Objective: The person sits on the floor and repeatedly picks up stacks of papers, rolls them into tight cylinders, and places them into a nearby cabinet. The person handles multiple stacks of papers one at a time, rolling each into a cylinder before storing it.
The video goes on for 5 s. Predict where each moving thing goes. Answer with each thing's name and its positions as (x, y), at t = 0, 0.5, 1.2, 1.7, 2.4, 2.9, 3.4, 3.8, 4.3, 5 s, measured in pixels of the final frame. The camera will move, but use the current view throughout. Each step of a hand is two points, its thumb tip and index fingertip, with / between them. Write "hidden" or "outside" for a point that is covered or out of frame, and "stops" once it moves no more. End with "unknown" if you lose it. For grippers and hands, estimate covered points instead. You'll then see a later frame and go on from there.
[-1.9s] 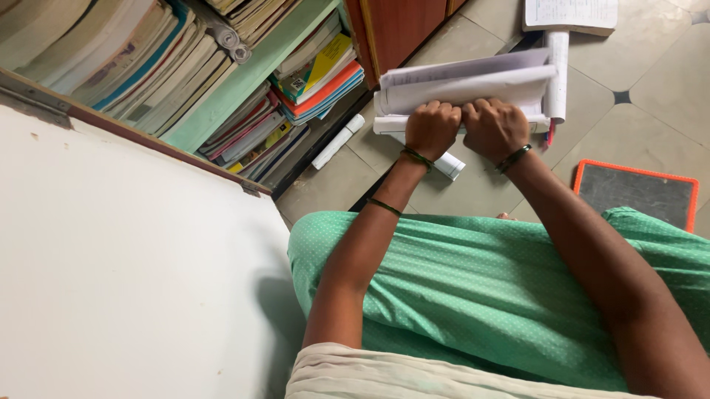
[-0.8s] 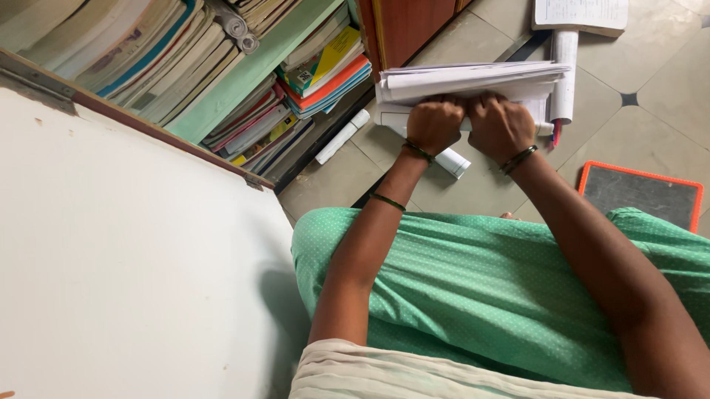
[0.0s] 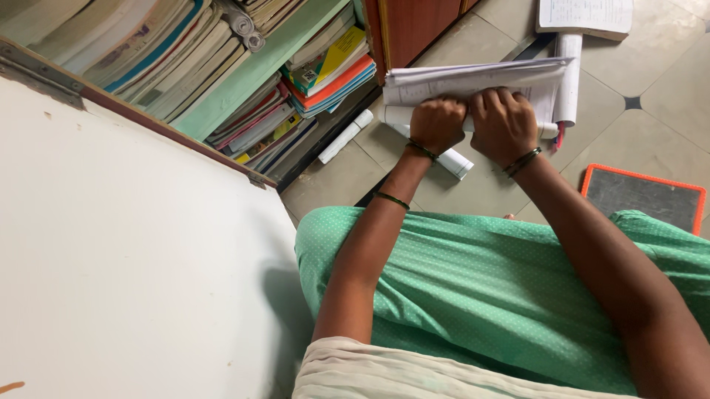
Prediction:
stack of white printed papers: (473, 98) (472, 107) (468, 104) (473, 106) (473, 111) (472, 114) (475, 117) (473, 116) stops
left hand: (453, 115)/(456, 115) (461, 111)/(462, 117) (454, 115)/(454, 119) (457, 116)/(465, 109) (455, 128)/(459, 125) (454, 132)/(457, 130) (461, 124)/(464, 125) (458, 123)/(463, 124) (457, 128)/(462, 126) (456, 118)/(460, 122)
right hand: (481, 121)/(479, 107) (483, 136)/(488, 132) (475, 131)/(469, 97) (481, 139)/(484, 129) (482, 139)/(484, 130) (483, 141)/(485, 132) (482, 143)/(484, 135) (480, 141)/(488, 137) (478, 139)/(482, 132) (478, 137)/(481, 131)

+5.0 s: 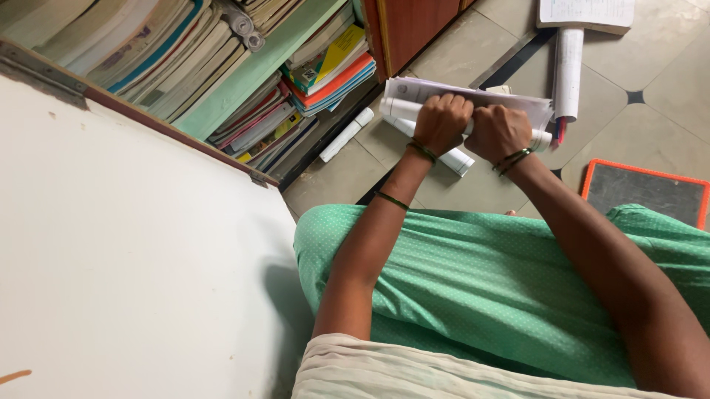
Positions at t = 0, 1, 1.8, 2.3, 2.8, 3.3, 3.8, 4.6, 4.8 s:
stack of white printed papers: (468, 115) (465, 120) (466, 126) (466, 126) (466, 127) (465, 130) (462, 134) stops
left hand: (454, 114)/(459, 118) (455, 120)/(459, 117) (453, 122)/(460, 120) (451, 120)/(459, 119) (452, 126)/(459, 121) (452, 130)/(457, 123) (453, 138)/(454, 128) (457, 140)/(453, 132) (455, 144)/(448, 137)
right hand: (477, 133)/(480, 127) (474, 133)/(474, 118) (477, 141)/(482, 133) (479, 137)/(483, 132) (478, 139)/(480, 127) (475, 139)/(477, 127) (473, 142)/(475, 130) (473, 145)/(478, 137) (468, 144)/(472, 135)

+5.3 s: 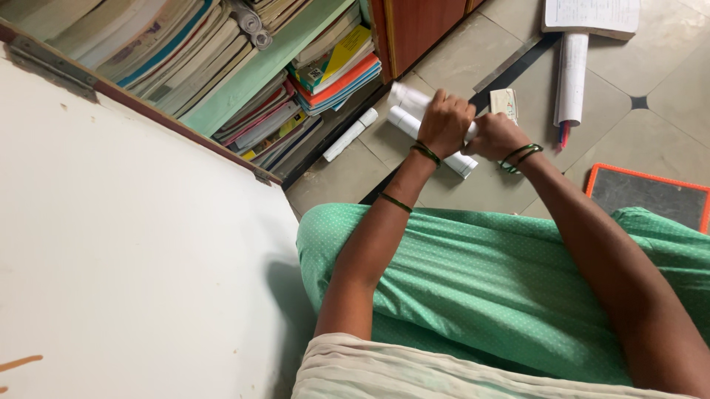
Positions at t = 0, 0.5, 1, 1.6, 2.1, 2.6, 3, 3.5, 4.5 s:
stack of white printed papers: (464, 125) (460, 110) (441, 107) (405, 96) (410, 79) (452, 137) (465, 125) (465, 129) (419, 101)
left hand: (461, 118)/(463, 119) (467, 90)/(466, 87) (451, 72)/(444, 85) (373, 53)/(389, 79) (447, 72)/(423, 69) (475, 137)/(475, 118) (482, 128)/(474, 115) (479, 134)/(479, 112) (426, 61)/(432, 64)
right hand: (464, 152)/(479, 141) (458, 152)/(469, 147) (445, 158)/(456, 155) (548, 75)/(503, 73) (565, 37)/(510, 42) (461, 82)/(470, 19) (499, 59)/(489, 12) (490, 61)/(472, 29) (434, 157)/(440, 150)

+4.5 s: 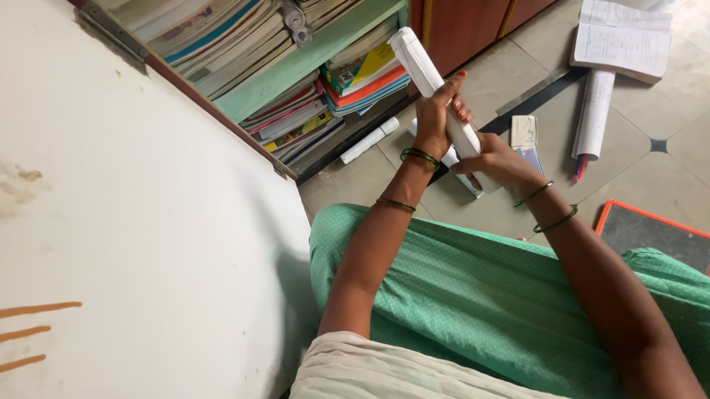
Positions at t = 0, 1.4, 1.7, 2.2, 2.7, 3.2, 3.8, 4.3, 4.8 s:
stack of white printed papers: (447, 113) (429, 111) (402, 104) (382, 84) (351, 45) (334, 27) (331, 20) (324, 19) (314, 10)
left hand: (459, 75)/(464, 79) (428, 59)/(430, 61) (408, 47)/(408, 76) (339, 46)/(374, 46) (309, 15)/(345, 8) outside (294, 3)/outside (296, 5)/outside (292, 7)/outside
right hand: (454, 169)/(460, 163) (445, 168)/(442, 163) (412, 154)/(426, 112) (383, 116)/(389, 72) (360, 83)/(364, 41) (342, 56)/(344, 28) (330, 41)/(329, 14) (327, 39)/(328, 6) (317, 30)/outside

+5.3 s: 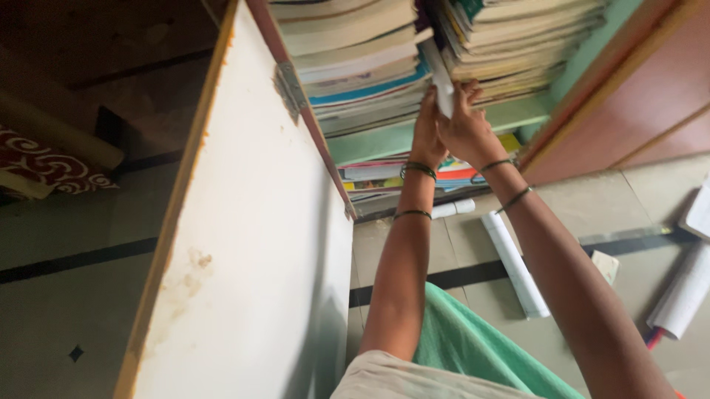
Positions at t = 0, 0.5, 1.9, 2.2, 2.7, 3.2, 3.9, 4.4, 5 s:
stack of white printed papers: (446, 94) (446, 92) (464, 134) (478, 168) (491, 177) (471, 179) (475, 161) (467, 158) (472, 174)
left hand: (432, 88)/(460, 78) (433, 96)/(450, 94) (443, 106)/(462, 116) (458, 119)/(474, 126) (497, 133)/(494, 136) (482, 129)/(475, 138) (493, 113)/(491, 114) (478, 105)/(477, 107) (484, 122)/(482, 125)
right hand: (438, 119)/(465, 78) (443, 114)/(460, 93) (458, 162)/(478, 128) (481, 195)/(478, 183) (485, 225)/(498, 206) (464, 214)/(478, 183) (461, 190)/(474, 159) (458, 184)/(474, 148) (464, 185)/(475, 163)

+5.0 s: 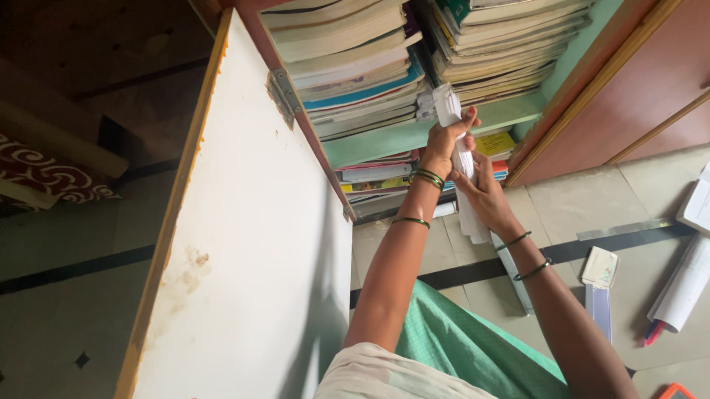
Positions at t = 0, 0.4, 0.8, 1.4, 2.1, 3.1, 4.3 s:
stack of white printed papers: (463, 163) (460, 164) (473, 163) (468, 161) (432, 112) (449, 150) (429, 105)
left hand: (472, 112)/(471, 115) (466, 116)/(465, 124) (451, 104)/(450, 100) (424, 114)/(410, 73) (418, 112)/(411, 98) (427, 117)/(420, 93) (423, 125)/(416, 99)
right hand: (454, 173)/(464, 152) (451, 171)/(459, 140) (465, 171)/(473, 141) (458, 172)/(474, 138) (424, 123)/(444, 81) (440, 152)/(440, 132) (416, 86)/(415, 100)

